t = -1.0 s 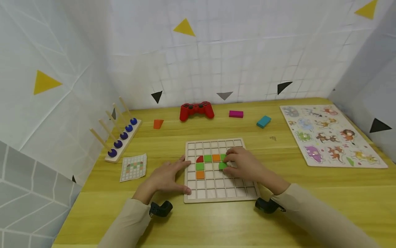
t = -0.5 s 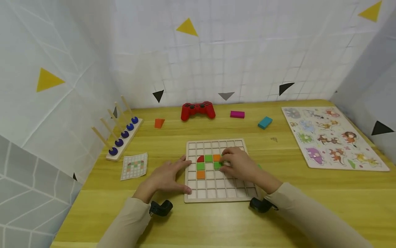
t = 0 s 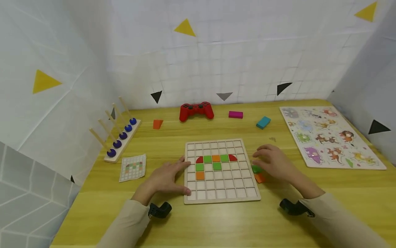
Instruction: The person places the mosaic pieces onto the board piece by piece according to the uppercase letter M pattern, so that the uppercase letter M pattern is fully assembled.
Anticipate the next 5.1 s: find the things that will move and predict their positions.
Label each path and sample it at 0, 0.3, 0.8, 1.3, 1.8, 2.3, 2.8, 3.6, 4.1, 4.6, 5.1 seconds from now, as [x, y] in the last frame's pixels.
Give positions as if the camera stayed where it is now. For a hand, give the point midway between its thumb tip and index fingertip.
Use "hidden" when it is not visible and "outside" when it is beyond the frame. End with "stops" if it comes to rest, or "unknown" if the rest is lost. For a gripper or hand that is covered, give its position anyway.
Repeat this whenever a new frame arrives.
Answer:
green square mosaic tile: [256, 169] [256, 169] [256, 169] [257, 164] [251, 163] [242, 165] [238, 165] [235, 165] stops
right hand: [257, 161] [270, 166] [262, 169] [264, 165] [258, 164] [249, 166] [245, 167] [242, 166] [241, 166] [262, 172] [265, 181]

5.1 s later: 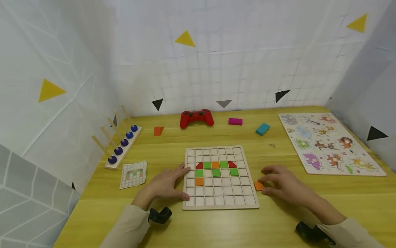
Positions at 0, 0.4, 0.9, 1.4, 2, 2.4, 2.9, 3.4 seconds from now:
orange square mosaic tile: [259, 186] [260, 183] [253, 179] [249, 180] [239, 181] stops
right hand: [265, 187] [266, 185] [257, 181] [254, 181] [245, 183] stops

